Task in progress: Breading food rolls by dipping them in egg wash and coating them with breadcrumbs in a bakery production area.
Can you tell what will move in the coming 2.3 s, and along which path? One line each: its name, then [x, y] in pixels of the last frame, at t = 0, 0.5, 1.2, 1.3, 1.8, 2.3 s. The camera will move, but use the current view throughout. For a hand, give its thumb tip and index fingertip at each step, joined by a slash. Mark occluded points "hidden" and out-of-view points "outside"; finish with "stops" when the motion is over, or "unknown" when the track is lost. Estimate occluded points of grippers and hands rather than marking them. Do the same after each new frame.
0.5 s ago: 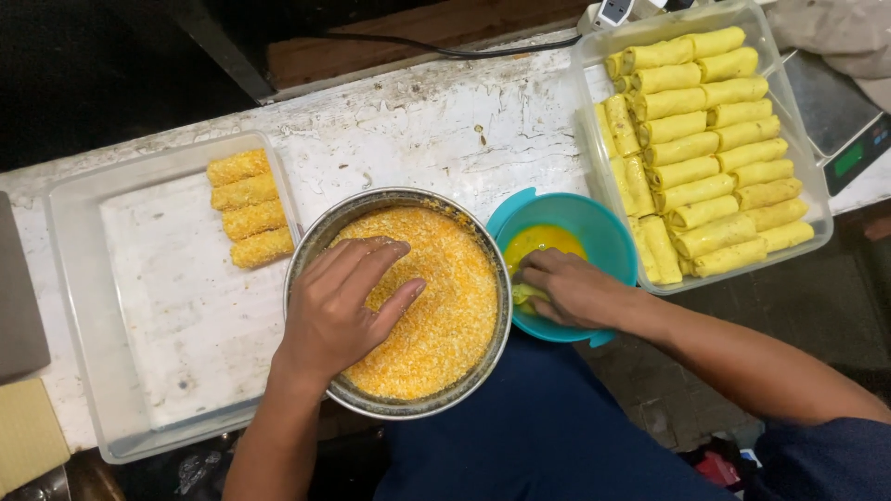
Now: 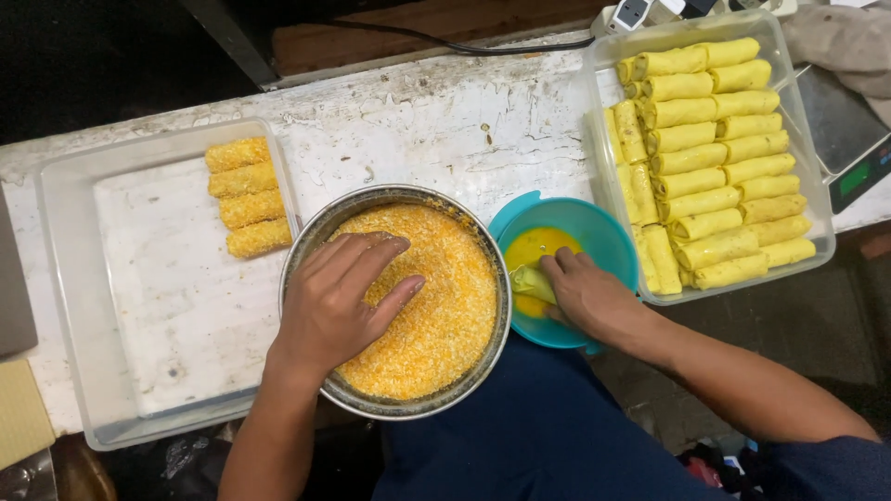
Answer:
right hand: [552, 309]/[546, 272] [541, 287]/[535, 257] [525, 307]/[523, 283] [528, 299]/[525, 277] [527, 301]/[528, 256] [515, 307]/[507, 276]

